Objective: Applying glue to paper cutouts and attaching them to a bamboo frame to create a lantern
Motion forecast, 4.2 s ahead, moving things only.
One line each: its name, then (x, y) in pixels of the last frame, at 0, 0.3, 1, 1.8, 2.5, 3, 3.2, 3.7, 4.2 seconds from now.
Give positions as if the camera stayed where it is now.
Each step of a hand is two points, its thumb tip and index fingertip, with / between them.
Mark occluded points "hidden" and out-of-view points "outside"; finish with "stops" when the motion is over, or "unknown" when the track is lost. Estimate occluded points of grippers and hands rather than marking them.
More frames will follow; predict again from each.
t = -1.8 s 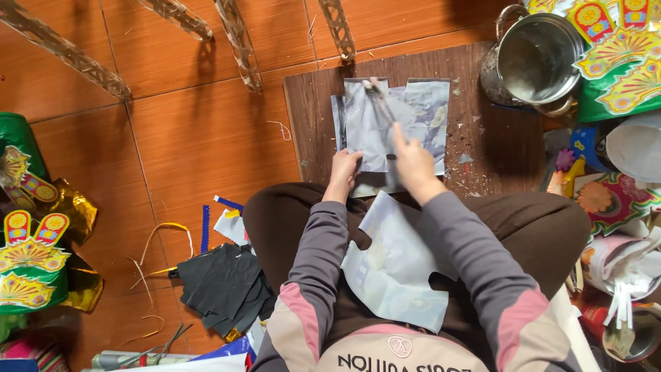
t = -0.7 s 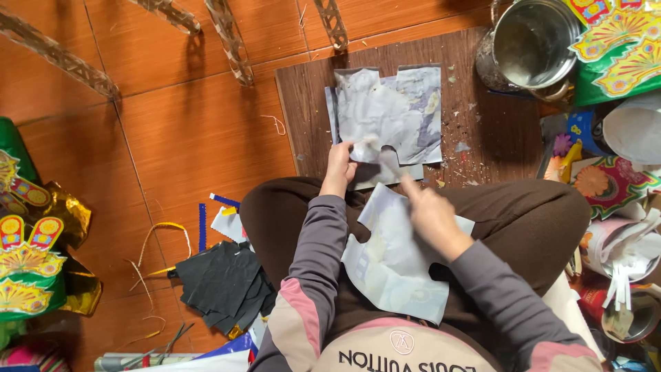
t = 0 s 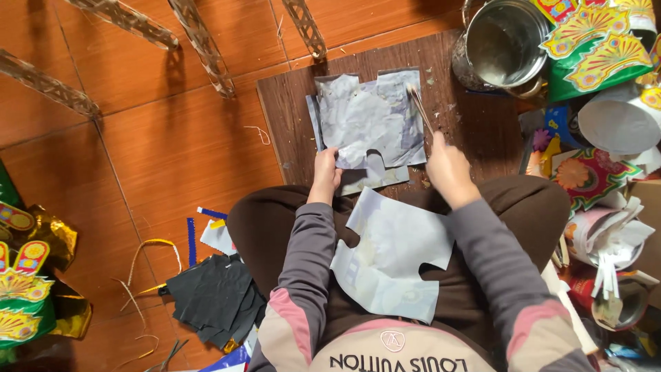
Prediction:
wooden glue sticks: (422, 114) (429, 160) (508, 91) stops
notched grey paper cutout: (370, 118) (369, 120) (371, 117) (429, 89) (549, 91) outside (573, 140) (347, 120) (436, 70)
woven bamboo horse frame: (253, 31) (253, 31) (253, 31) (253, 31) outside (276, 103) (237, 146) (231, 169) (237, 164)
left hand: (339, 148)/(338, 148) (337, 148)/(335, 149) (348, 138)/(340, 145) outside (278, 37)/outside (332, 160)/(279, 121) (293, 157)/(282, 152) (332, 262)/(318, 257) (303, 211)/(279, 192)
right hand: (437, 152)/(437, 144) (452, 174)/(453, 176) (383, 196)/(367, 184) (488, 99)/(464, 85) (620, 126)/(594, 83) outside (489, 187)/(511, 166) (334, 144)/(349, 130) (434, 116)/(423, 109)

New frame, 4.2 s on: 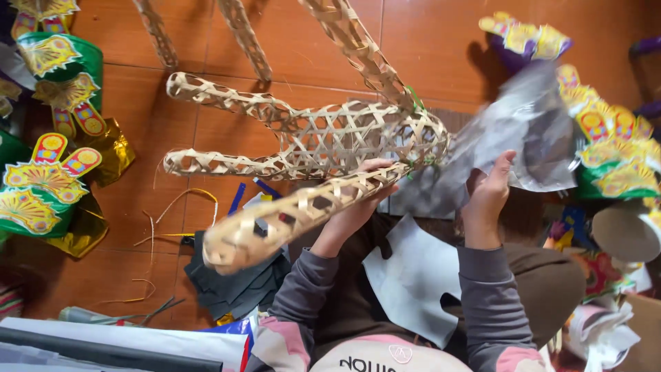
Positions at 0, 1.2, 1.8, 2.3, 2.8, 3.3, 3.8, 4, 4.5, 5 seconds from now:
notched grey paper cutout: (516, 129) (403, 131) (405, 131) (406, 126) (410, 122) (394, 130) (385, 126) (384, 127) (399, 121) (399, 124)
woven bamboo horse frame: (346, 139) (332, 141) (331, 141) (330, 141) (342, 136) (338, 137) (334, 134) (332, 134) (340, 134) (343, 128)
left hand: (400, 187)/(390, 164) (349, 114)/(347, 119) (355, 116)/(350, 116) (356, 119)/(351, 115) (377, 99)/(372, 90) (367, 74)/(370, 58) (356, 156)/(352, 166) (354, 166)/(346, 174) (397, 133)/(396, 107) (391, 98)/(394, 104)
right hand: (507, 161)/(491, 157) (438, 142)/(433, 133) (465, 83)/(462, 95) (397, 143)/(403, 119) (394, 160)/(395, 121) (386, 168)/(398, 119) (384, 144)/(401, 108) (386, 157)/(398, 111) (398, 152)/(403, 112) (401, 141)/(407, 99)

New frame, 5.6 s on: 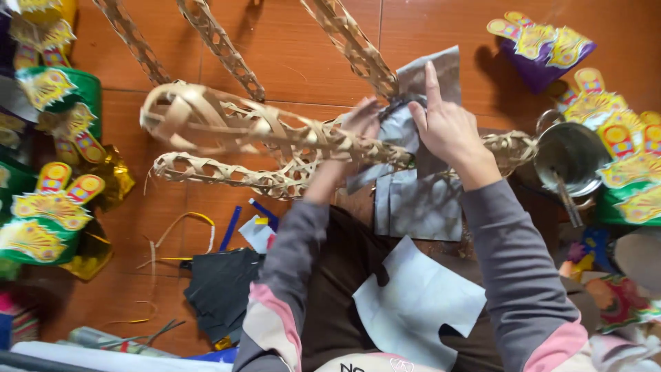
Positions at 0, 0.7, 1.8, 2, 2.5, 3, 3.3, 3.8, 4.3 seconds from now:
notched grey paper cutout: (405, 122) (395, 130) (435, 186) (435, 189) (438, 198) (469, 169) (484, 183) (462, 191) (431, 176)
woven bamboo horse frame: (346, 145) (333, 151) (358, 179) (361, 180) (365, 186) (381, 159) (391, 143) (381, 147) (372, 147)
left hand: (368, 118)/(374, 100) (422, 192)/(401, 165) (420, 175)/(418, 162) (431, 172)/(416, 165) (446, 174)/(455, 130) (450, 140)/(469, 119) (427, 130)/(448, 89) (409, 138)/(418, 108) (382, 131)/(393, 106)
right hand: (411, 104)/(429, 61) (408, 99)/(424, 60) (453, 131)/(452, 137) (450, 136)/(468, 130) (449, 162)/(430, 165) (442, 201)/(462, 148) (487, 283)/(534, 206) (496, 264)/(537, 225) (480, 228)/(497, 194)

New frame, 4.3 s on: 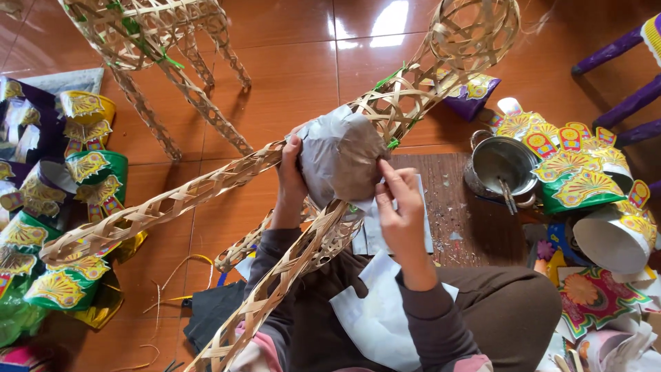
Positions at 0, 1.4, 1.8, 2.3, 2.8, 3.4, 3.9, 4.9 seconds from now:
wooden glue sticks: (507, 195) (507, 195) (507, 195) (507, 195) (497, 187) (485, 177) (459, 175) (411, 239)
notched grey paper cutout: (341, 157) (302, 94) (321, 122) hidden hidden hidden hidden hidden
woven bamboo horse frame: (333, 170) (310, 117) (346, 141) (329, 137) (322, 101) stops
rectangular grey paper sheet: (398, 215) (398, 215) (398, 215) (398, 215) (386, 202) (391, 185) (392, 196) (390, 194)
left hand: (302, 132)/(312, 119) (290, 99)/(300, 80) (308, 128)/(286, 104) (298, 173)/(294, 175) (370, 236)/(361, 236) (362, 214)/(362, 216) (363, 224)/(365, 224) (362, 215)/(366, 218)
right hand: (381, 188)/(382, 160) (437, 200)/(438, 179) (406, 256)/(384, 238) (330, 149)/(332, 153) (481, 193)/(498, 181) (498, 206)/(498, 196) (457, 207)/(463, 196) (427, 278)/(423, 253)

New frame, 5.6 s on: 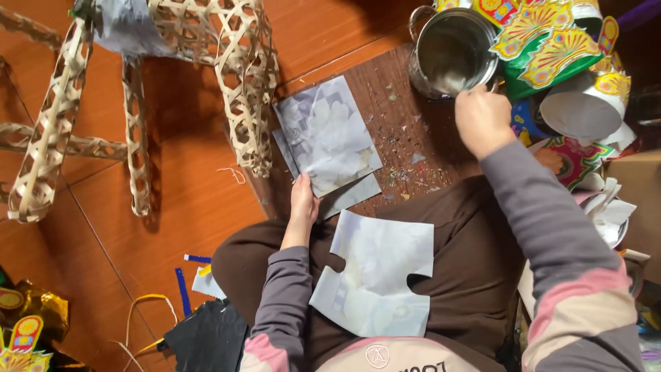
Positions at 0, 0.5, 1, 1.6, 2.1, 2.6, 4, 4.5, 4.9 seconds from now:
wooden glue sticks: (383, 171) (391, 154) (343, 103) (396, 168) (317, 138) (377, 129) (447, 100) stops
notched grey paper cutout: (129, 26) (129, 26) (129, 26) (129, 26) (129, 26) (129, 26) (138, 91) (174, 109) (174, 109)
woven bamboo horse frame: (181, 31) (181, 31) (181, 31) (181, 31) (181, 31) (181, 31) (185, 88) (205, 106) (205, 106)
rectangular grey paper sheet: (327, 134) (330, 133) (323, 135) (325, 136) (347, 142) (346, 145) (371, 247) (311, 191) (299, 162)
left hand: (305, 172)/(308, 169) (315, 174)/(318, 174) (317, 177)/(319, 177) (320, 181)/(323, 182) (327, 186)/(329, 187) (328, 183)/(331, 184) (282, 161)/(292, 154) (266, 164)/(278, 159) (265, 126)/(268, 126)
right hand: (468, 103)/(469, 105) (410, 197)/(403, 201) (354, 131)/(350, 122) (419, 206)/(417, 180) (352, 170)/(338, 148) (401, 169)/(394, 141) (394, 210)/(391, 208) (266, 115)/(267, 111) (265, 78)/(259, 54)

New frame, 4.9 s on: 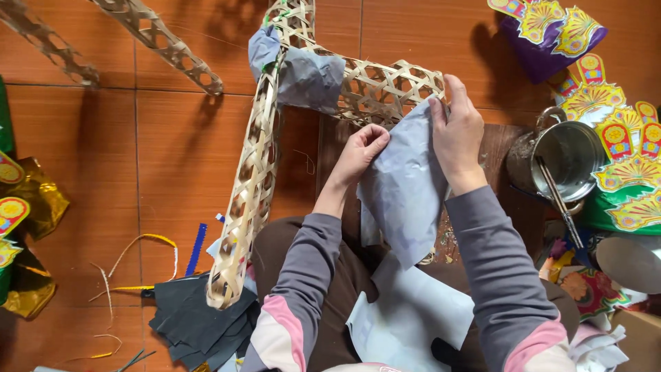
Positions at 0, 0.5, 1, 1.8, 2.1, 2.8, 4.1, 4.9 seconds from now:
wooden glue sticks: (559, 200) (559, 200) (559, 200) (559, 200) (559, 200) (559, 200) (447, 194) (467, 196)
woven bamboo horse frame: (341, 85) (341, 85) (346, 84) (351, 81) (353, 83) (355, 80) (339, 80) (350, 81)
rectangular grey paper sheet: (405, 184) (405, 173) (401, 152) (415, 155) (421, 158) (416, 160) (405, 157) (417, 154)
left hand: (389, 134)/(389, 135) (401, 126)/(400, 129) (401, 160)/(404, 133) (421, 158)/(397, 124) (427, 155)/(419, 144) (429, 158)/(425, 142) (413, 158)/(409, 157) (414, 155)/(426, 153)
right hand: (434, 97)/(446, 75) (404, 138)/(430, 116) (397, 137)/(454, 112) (422, 159)/(426, 151) (426, 187)/(438, 164) (418, 126)/(438, 105) (460, 233)/(457, 222) (471, 235)/(468, 224)

